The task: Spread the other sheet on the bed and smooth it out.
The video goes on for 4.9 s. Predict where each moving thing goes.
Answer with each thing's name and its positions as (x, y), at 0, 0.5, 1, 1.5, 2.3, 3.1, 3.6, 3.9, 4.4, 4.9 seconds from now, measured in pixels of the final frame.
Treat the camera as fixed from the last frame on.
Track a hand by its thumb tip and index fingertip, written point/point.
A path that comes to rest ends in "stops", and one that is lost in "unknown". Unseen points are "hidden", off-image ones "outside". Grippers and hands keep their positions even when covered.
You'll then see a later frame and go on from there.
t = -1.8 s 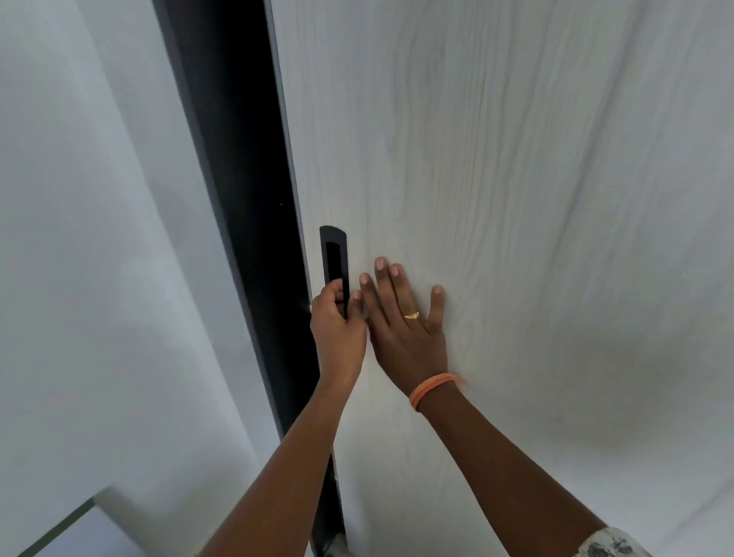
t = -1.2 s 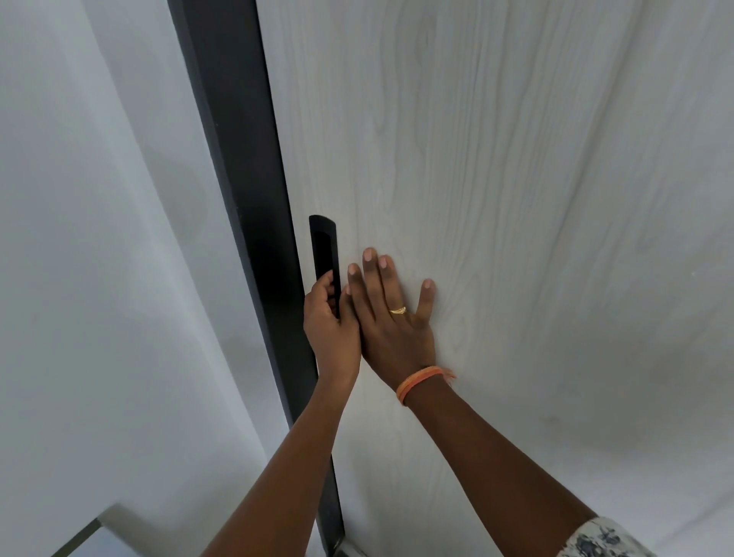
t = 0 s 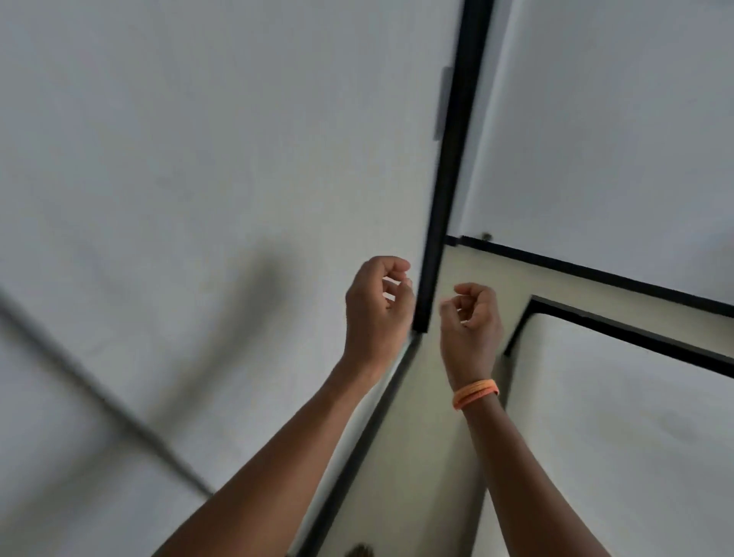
left hand: (405, 280)/(408, 269) (526, 201)/(531, 198) (591, 169)/(594, 169) (666, 144)/(668, 145) outside outside outside outside unknown
right hand: (449, 300)/(457, 291) (576, 220)/(580, 218) (642, 188)/(644, 189) (710, 162)/(711, 161) outside outside outside outside unknown

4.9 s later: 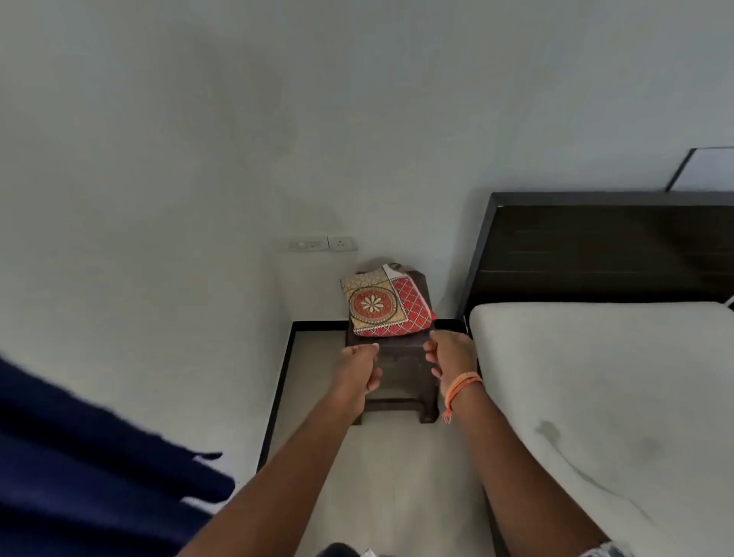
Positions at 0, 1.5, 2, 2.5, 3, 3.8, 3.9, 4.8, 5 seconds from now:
red and beige patterned bedsheet: (387, 303) (463, 235) (718, 291) outside outside outside outside outside outside
left hand: (377, 346)/(375, 350) (470, 246)/(465, 245) (680, 263)/(663, 238) outside outside outside outside outside outside
right hand: (432, 333)/(426, 336) (454, 231)/(466, 232) outside outside outside outside outside outside outside

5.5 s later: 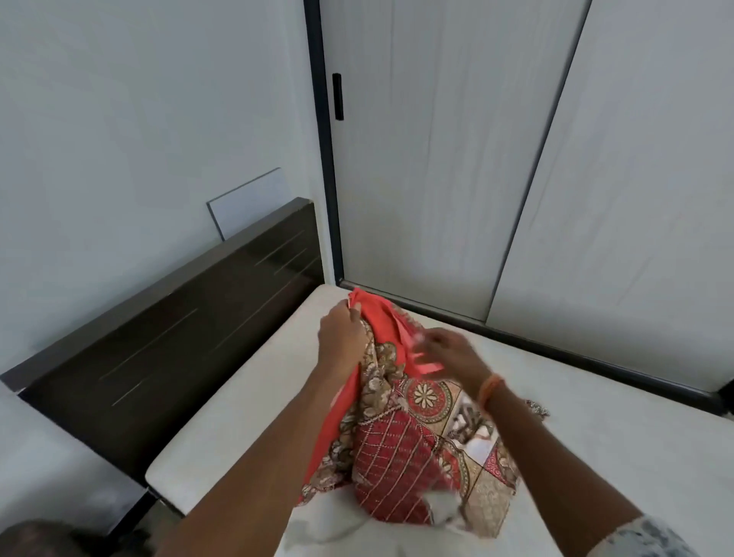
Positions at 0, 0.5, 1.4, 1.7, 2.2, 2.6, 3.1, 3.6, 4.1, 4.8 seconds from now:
red and beige patterned bedsheet: (407, 436) (395, 444) (406, 434) (410, 445) (401, 455) (411, 458) (414, 441) (401, 452) (398, 441) (403, 437)
left hand: (352, 298)/(356, 313) (363, 313)/(365, 325) (344, 285)/(344, 310) (380, 291)/(373, 321) (400, 333)/(408, 335) (349, 297)/(351, 309) (326, 255)/(337, 265) (382, 260)/(382, 282) (395, 299)/(387, 311) (409, 298)/(394, 325)
right hand: (412, 337)/(413, 341) (382, 358)/(373, 351) (494, 349)/(512, 353) (416, 317)/(408, 330) (406, 312)/(395, 323) (427, 315)/(415, 323) (514, 402)/(543, 413) (370, 305)/(382, 328) (391, 297)/(388, 316) (390, 295)/(398, 315)

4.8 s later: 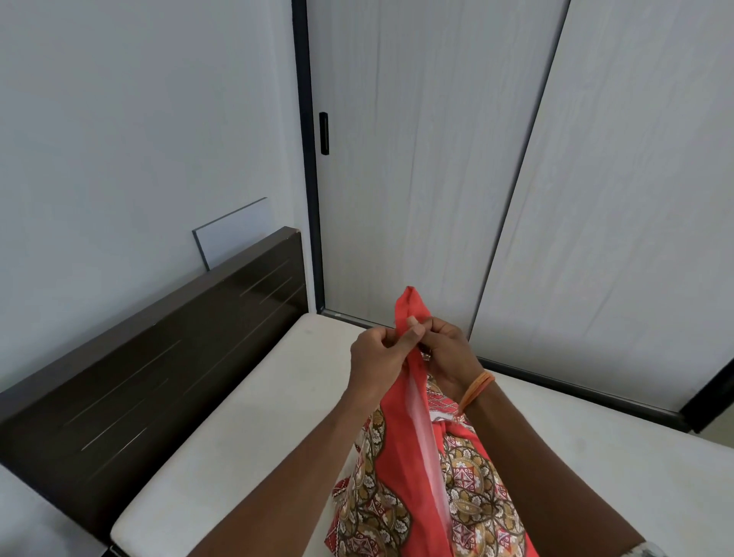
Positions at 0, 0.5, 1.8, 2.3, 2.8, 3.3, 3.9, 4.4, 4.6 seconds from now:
red and beige patterned bedsheet: (424, 465) (441, 453) (442, 376) (482, 355) (462, 441) (485, 426) (491, 437) (502, 400) (506, 394)
left hand: (424, 325)/(407, 352) (370, 321)/(371, 321) (360, 304)/(356, 304) (393, 260)/(391, 270) (461, 319)/(455, 302) (371, 361)/(371, 367) (480, 294)/(481, 287) (393, 307)/(394, 312) (417, 285)/(417, 296)
right hand: (405, 322)/(411, 341) (459, 290)/(447, 310) (520, 221)/(488, 230) (508, 242)/(522, 241) (466, 319)/(479, 313) (600, 292)/(593, 278) (484, 306)/(493, 275) (590, 264)/(580, 264) (585, 288)/(595, 292)

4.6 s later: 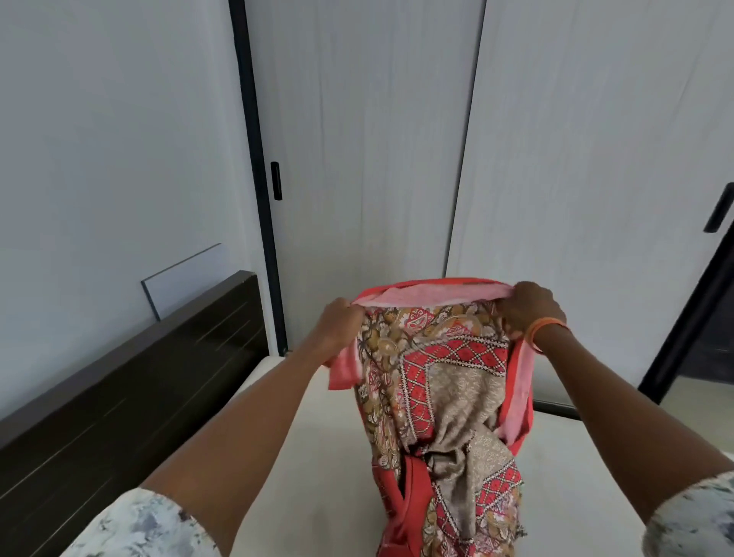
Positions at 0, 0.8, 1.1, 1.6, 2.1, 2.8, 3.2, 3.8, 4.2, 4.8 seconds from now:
red and beige patterned bedsheet: (447, 408) (418, 421) (397, 420) (384, 422) (386, 419) (376, 382) (386, 353) (352, 398) (376, 471) (376, 512)
left hand: (360, 315)/(361, 326) (391, 322)/(389, 324) (385, 298)/(390, 303) (371, 282)/(367, 299) (375, 315)/(368, 316) (309, 263)/(315, 272) (295, 261)/(288, 257) (270, 324)/(250, 328) (286, 440)/(252, 431) (375, 539)/(341, 515)
right hand: (502, 305)/(512, 308) (447, 246)/(450, 262) (416, 268)/(439, 291) (355, 293)/(368, 257) (392, 233)/(383, 247) (386, 201)/(415, 195) (420, 180)/(415, 181) (460, 225)/(459, 224) (436, 328)/(438, 313) (434, 519)/(412, 477)

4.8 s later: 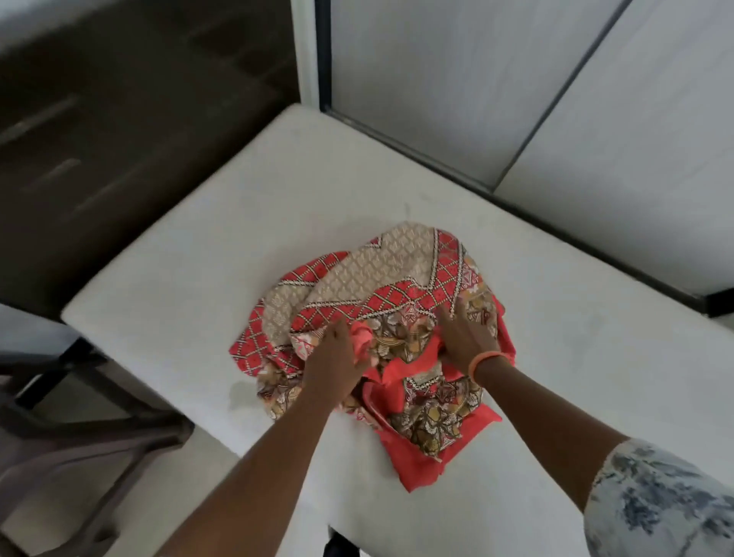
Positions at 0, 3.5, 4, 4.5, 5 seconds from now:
red and beige patterned bedsheet: (384, 333) (202, 282) (207, 283) (217, 265) (256, 265)
left hand: (374, 360)/(342, 322) (92, 311)/(58, 315) (93, 358)/(99, 351) (135, 293)/(127, 275) (237, 240)/(234, 209)
right hand: (450, 360)/(440, 310) (199, 216)/(220, 192) (152, 278)/(148, 256) (184, 267)/(188, 246) (296, 201)/(305, 182)

